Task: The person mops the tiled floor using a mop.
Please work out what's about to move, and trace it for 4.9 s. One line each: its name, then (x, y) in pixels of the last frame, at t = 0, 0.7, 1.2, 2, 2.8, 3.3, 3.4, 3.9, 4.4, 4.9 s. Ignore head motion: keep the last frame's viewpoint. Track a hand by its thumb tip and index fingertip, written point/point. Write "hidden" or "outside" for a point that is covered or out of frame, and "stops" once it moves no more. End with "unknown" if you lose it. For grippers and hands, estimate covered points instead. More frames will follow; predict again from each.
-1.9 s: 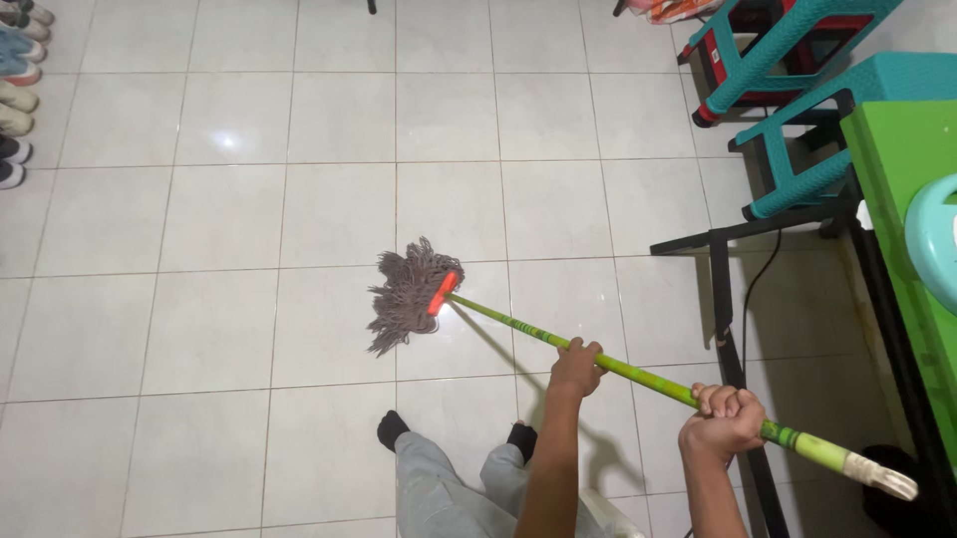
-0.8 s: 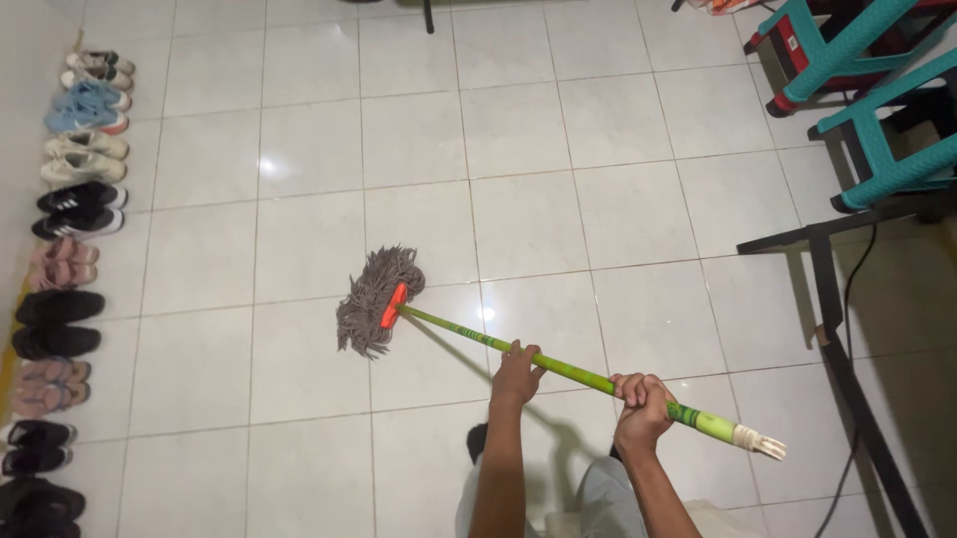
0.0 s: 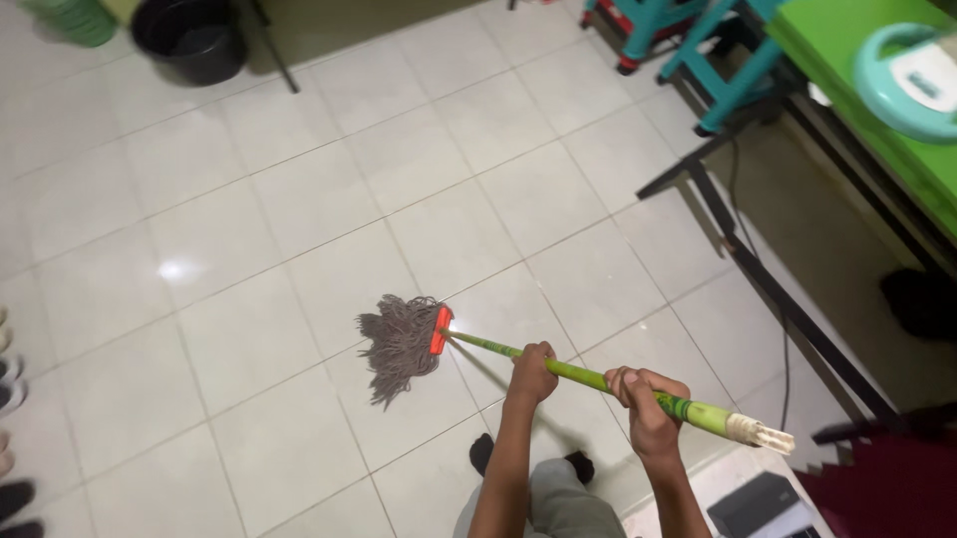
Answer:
string mop with green handle: (508, 351) (580, 338) (531, 358) (480, 326) (658, 221) (628, 249) (618, 256) (606, 268) (685, 224) (740, 187)
left hand: (551, 370)/(552, 360) (612, 382)/(614, 367) (582, 384)/(578, 375) (517, 329)/(515, 327) (698, 226)/(688, 222) (667, 248)/(658, 244) (653, 254)/(644, 251) (619, 269)/(613, 261) (684, 223)/(677, 218) (741, 176)/(730, 173)
right hand: (631, 374)/(637, 409) (717, 403)/(708, 436) (708, 376)/(704, 402) (608, 288)/(615, 316) (828, 141)/(840, 168) (787, 168)/(800, 183) (763, 175)/(780, 189) (714, 181)/(734, 198) (806, 128)/(831, 141) (864, 65)/(885, 76)

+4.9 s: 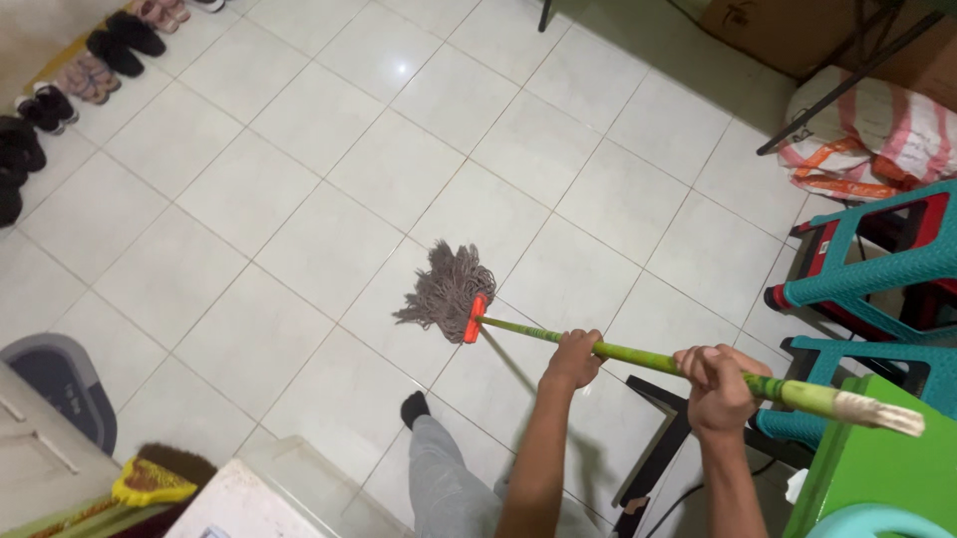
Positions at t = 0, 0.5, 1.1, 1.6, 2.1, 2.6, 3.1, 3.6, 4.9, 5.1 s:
string mop with green handle: (547, 335) (493, 388) (390, 388) (463, 361) (531, 340) (519, 322) (429, 326) (331, 359) (204, 382) (221, 363)
left hand: (599, 359)/(599, 348) (553, 395)/(549, 386) (440, 404)/(440, 385) (507, 374)/(511, 360) (583, 364)/(581, 351) (584, 350)/(576, 336) (508, 344)/(498, 330) (411, 350)/(400, 340) (285, 365)/(277, 357) (294, 349)/(287, 341)
right hand: (713, 352)/(712, 385) (670, 379)/(678, 409) (486, 420)/(481, 444) (566, 401)/(567, 433) (663, 386)/(652, 413) (661, 359)/(659, 386) (565, 329)/(563, 355) (437, 311)/(442, 332) (245, 336)/(257, 365) (271, 314)/(275, 338)

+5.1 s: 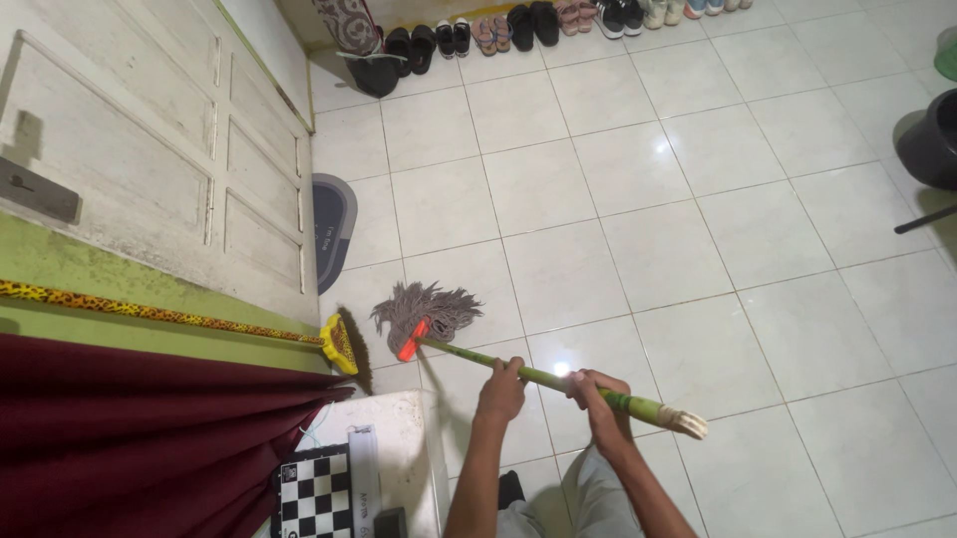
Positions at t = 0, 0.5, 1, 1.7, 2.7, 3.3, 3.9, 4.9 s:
string mop with green handle: (484, 360) (556, 324) (642, 283) (653, 293) (658, 304) (580, 314) (466, 301) (540, 291)
left hand: (523, 380)/(521, 367) (591, 343)/(587, 331) (673, 310)/(673, 297) (676, 325)/(685, 317) (716, 330)/(708, 323) (632, 339)/(627, 333) (509, 325)/(508, 316) (566, 311)/(566, 300)
right hand: (579, 374)/(567, 394) (670, 316)/(670, 342) (782, 284)/(782, 307) (807, 327)/(800, 339) (843, 293)/(848, 316) (732, 314)/(735, 333) (561, 301)/(562, 323) (646, 264)/(652, 290)

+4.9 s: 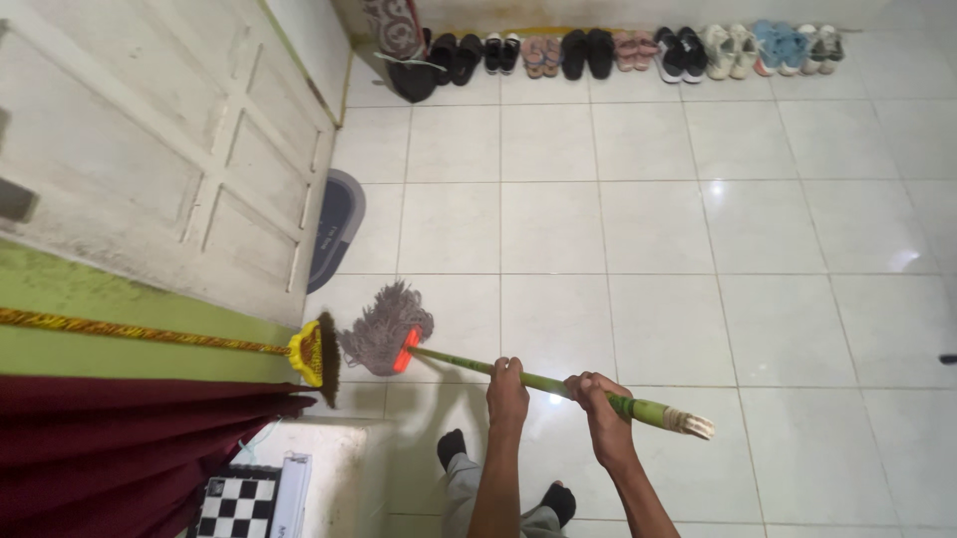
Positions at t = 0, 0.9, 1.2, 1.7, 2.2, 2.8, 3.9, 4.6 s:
string mop with green handle: (481, 366) (600, 360) (602, 340) (654, 312) (781, 280) (891, 188) outside outside
left hand: (515, 383)/(517, 371) (621, 395)/(627, 391) (637, 387)/(639, 375) (674, 345)/(679, 328) (726, 301)/(728, 290) (817, 225)/(819, 215) outside outside
right hand: (584, 375)/(585, 406) (705, 424)/(693, 453) (740, 396)/(716, 415) (793, 320)/(783, 343) (932, 255)/(929, 277) outside outside outside

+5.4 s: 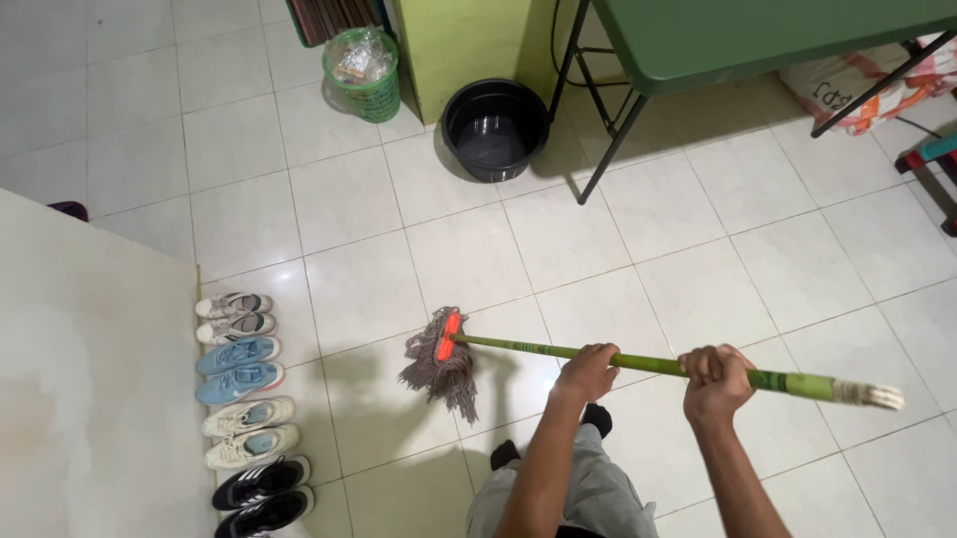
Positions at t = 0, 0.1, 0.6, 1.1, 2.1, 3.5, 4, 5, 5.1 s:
string mop with green handle: (562, 353) (561, 352) (533, 348) (580, 345) (695, 317) (648, 367) (695, 354) (703, 485) (707, 492)
left hand: (617, 370)/(616, 355) (614, 374)/(614, 358) (575, 365)/(579, 353) (609, 352)/(610, 344) (736, 329)/(731, 323) (671, 373)/(658, 357) (727, 362)/(716, 356) (741, 482)/(740, 473) (754, 496)/(752, 488)
right hand: (717, 348)/(719, 375) (721, 358)/(721, 384) (677, 348)/(675, 373) (717, 341)/(724, 371) (890, 301)/(894, 324) (788, 347)/(806, 373) (873, 347)/(872, 381) (898, 491)/(904, 531) (927, 524)/outside

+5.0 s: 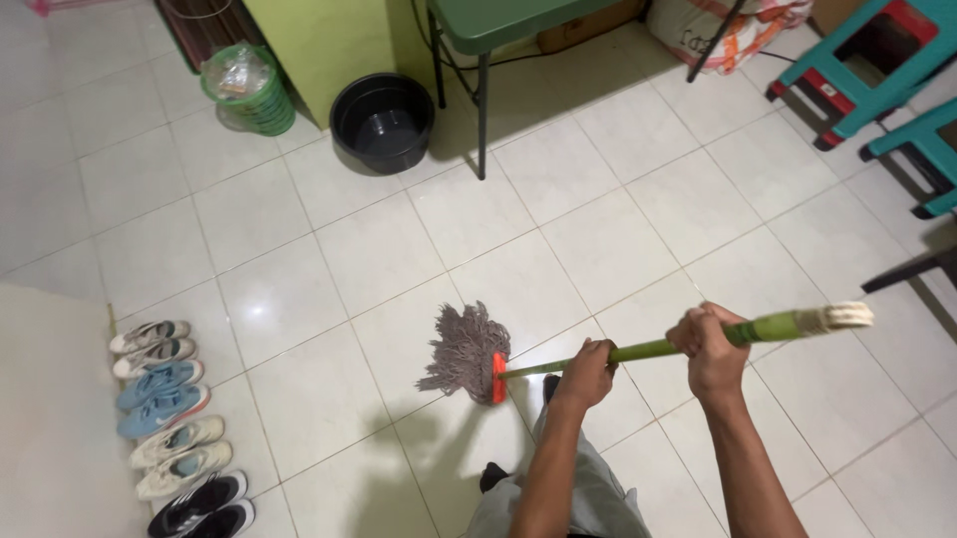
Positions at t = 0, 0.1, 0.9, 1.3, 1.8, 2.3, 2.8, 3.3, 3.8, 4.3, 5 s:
string mop with green handle: (565, 365) (571, 371) (528, 412) (458, 431) (461, 447) (470, 469) (508, 420) (525, 370) (505, 325) (553, 352) (586, 352)
left hand: (614, 363)/(613, 356) (627, 374)/(625, 367) (582, 420)/(580, 408) (505, 430)/(497, 419) (508, 437)/(497, 418) (511, 450)/(502, 432) (546, 414)/(538, 406) (557, 360)/(547, 354) (533, 339)/(529, 337) (597, 341)/(582, 336) (616, 347)/(605, 342)
right hand: (694, 313)/(700, 344) (722, 336)/(724, 364) (696, 387)/(696, 407) (574, 391)/(573, 411) (558, 398)/(563, 427) (562, 435)/(575, 470) (612, 394)/(631, 422) (620, 331)/(646, 349) (627, 372)/(636, 379) (679, 301)/(695, 321) (714, 304)/(736, 326)

